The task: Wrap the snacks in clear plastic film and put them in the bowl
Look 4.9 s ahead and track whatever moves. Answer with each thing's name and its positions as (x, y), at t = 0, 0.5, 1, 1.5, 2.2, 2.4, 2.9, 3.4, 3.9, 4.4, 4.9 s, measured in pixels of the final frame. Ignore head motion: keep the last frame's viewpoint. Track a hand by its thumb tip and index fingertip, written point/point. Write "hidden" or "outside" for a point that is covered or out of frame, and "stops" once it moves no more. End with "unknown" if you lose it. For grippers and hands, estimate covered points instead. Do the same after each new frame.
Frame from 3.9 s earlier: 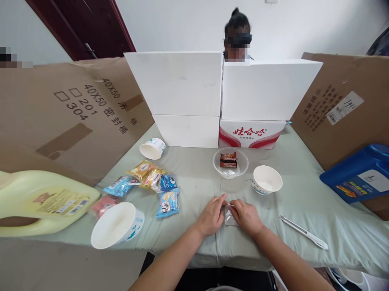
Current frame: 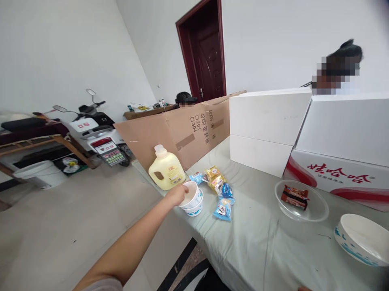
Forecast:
light blue snack packet: (224, 209) (224, 209) (231, 225) (279, 253) (285, 251) (286, 251) (283, 250) (272, 247) (279, 251) (270, 248) (273, 251)
white and metal tongs: outside outside outside outside outside (313, 275) outside outside stops
clear plastic film: (224, 209) (224, 209) (231, 225) (279, 252) (283, 250) (285, 250) (281, 248) (265, 241) (277, 251) (268, 264) (270, 270)
left hand: (184, 197)/(188, 195) (214, 199)/(216, 198) (234, 226)/(233, 216) (258, 240)/(271, 243) (271, 257)/(285, 254) (271, 254)/(282, 254) (270, 246)/(271, 240) (249, 224)/(246, 223) (275, 254)/(280, 256) (261, 269)/(265, 275) (261, 258)/(276, 240)

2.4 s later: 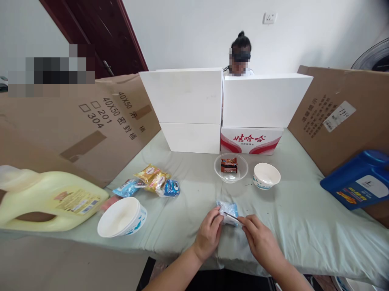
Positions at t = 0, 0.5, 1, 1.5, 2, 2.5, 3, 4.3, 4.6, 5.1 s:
light blue snack packet: (228, 213) (227, 212) (219, 215) (223, 216) (218, 218) (221, 218) (207, 174) (230, 175) stops
white and metal tongs: (242, 221) (274, 221) (277, 226) stops
clear plastic film: (227, 213) (225, 212) (213, 215) (221, 218) (217, 231) (221, 234) (215, 220) (224, 229) stops
left hand: (219, 222)/(226, 217) (217, 216)/(218, 210) (198, 208)/(196, 208) (221, 221)/(225, 219) (213, 240)/(216, 242) (213, 229)/(222, 208) (207, 182)/(207, 170) (227, 235)/(232, 207) (214, 207)/(213, 192) (203, 260)/(208, 238)
right hand: (246, 226)/(237, 218) (273, 221)/(269, 215) (237, 217)/(230, 211) (242, 227)/(235, 218) (232, 244)/(236, 249) (238, 240)/(233, 213) (234, 225)/(234, 211) (237, 217)/(234, 211) (230, 214)/(232, 197) (245, 235)/(240, 217)

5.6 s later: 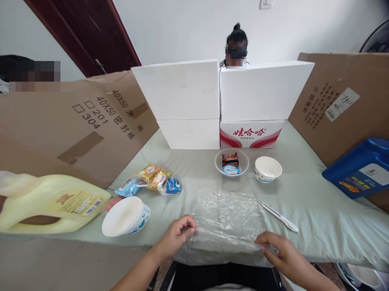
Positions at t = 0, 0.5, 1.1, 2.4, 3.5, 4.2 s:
clear plastic film: (226, 224) (224, 215) (223, 216) (224, 217) (224, 219) (226, 223)
left hand: (196, 227)/(195, 229) (195, 209)/(197, 208) (191, 214)/(193, 213) (187, 211)/(192, 208) (228, 230)/(231, 207) (192, 247)/(199, 243)
right hand: (261, 244)/(256, 245) (253, 205)/(252, 199) (249, 204)/(247, 202) (251, 200)/(250, 203) (232, 220)/(229, 201) (261, 252)/(253, 241)

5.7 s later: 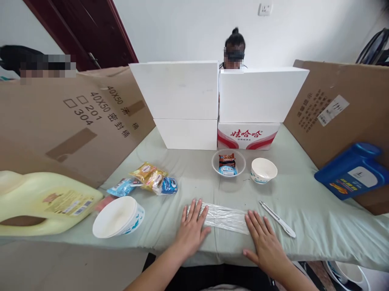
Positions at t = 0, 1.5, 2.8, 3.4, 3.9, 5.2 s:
clear plastic film: (224, 218) (228, 210) (231, 215) (233, 216) (233, 215) (228, 216)
left hand: (209, 225)/(209, 208) (229, 238)/(232, 226) (227, 211)/(232, 206) (231, 218)/(233, 204) (230, 216)/(234, 204) (224, 213)/(232, 198)
right hand: (243, 245)/(244, 217) (227, 201)/(226, 198) (238, 234)/(234, 226) (242, 231)/(240, 229) (234, 257)/(227, 232) (233, 213)/(230, 216)

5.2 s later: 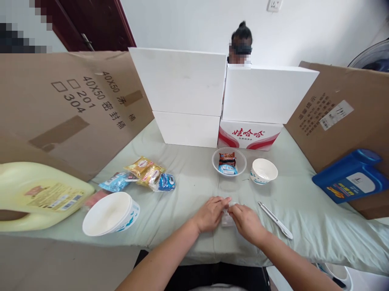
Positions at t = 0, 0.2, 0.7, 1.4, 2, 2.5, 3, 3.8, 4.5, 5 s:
dark blue snack packet: (166, 183) (166, 183) (166, 183) (166, 183) (166, 183) (185, 187) (204, 191) (208, 206) (217, 209) (219, 210)
white and metal tongs: (275, 220) (275, 220) (275, 220) (275, 220) (275, 220) (275, 220) (266, 216) (238, 210) (272, 216) (272, 216)
clear plastic film: hidden hidden hidden hidden hidden hidden (205, 191) (208, 204) (212, 209) (226, 211)
left hand: (223, 214)/(232, 199) (221, 209)/(230, 196) (228, 218)/(227, 214) (217, 205)/(222, 201) (217, 206)/(221, 203) (181, 185)/(176, 178) (209, 205)/(215, 203) (208, 216)/(206, 203) (201, 205)/(199, 207) (209, 206)/(213, 198)
right hand: (233, 214)/(229, 216) (230, 204)/(228, 206) (229, 203)/(228, 204) (230, 219)/(228, 220) (251, 161)/(251, 159) (269, 192)/(268, 189) (264, 214)/(261, 210) (237, 208)/(229, 205) (227, 214)/(223, 211) (244, 218)/(243, 220)

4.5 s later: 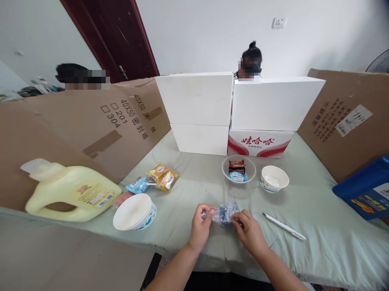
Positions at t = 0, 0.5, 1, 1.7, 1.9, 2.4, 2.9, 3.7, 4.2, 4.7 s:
dark blue snack packet: (226, 213) (228, 215) (229, 217) (225, 216) (232, 222) (244, 173) stops
clear plastic film: (221, 213) (235, 216) (226, 230) (224, 228) (225, 230) (230, 225) (215, 214) (223, 234) (223, 238) (224, 232)
left hand: (211, 208)/(209, 211) (218, 211)/(222, 203) (226, 257)/(225, 260) (222, 215)/(226, 204) (222, 218)/(222, 203) (224, 222)/(228, 215) (226, 223)/(230, 214) (203, 232)/(206, 224) (192, 243)/(197, 247) (195, 219)/(197, 223)
right hand: (236, 220)/(232, 216) (253, 225)/(253, 227) (255, 232)/(250, 231) (233, 227)/(224, 210) (238, 228)/(228, 210) (246, 170)/(241, 168) (233, 201)/(229, 195) (258, 274)/(242, 242) (256, 250)/(246, 247) (257, 243)/(252, 237)

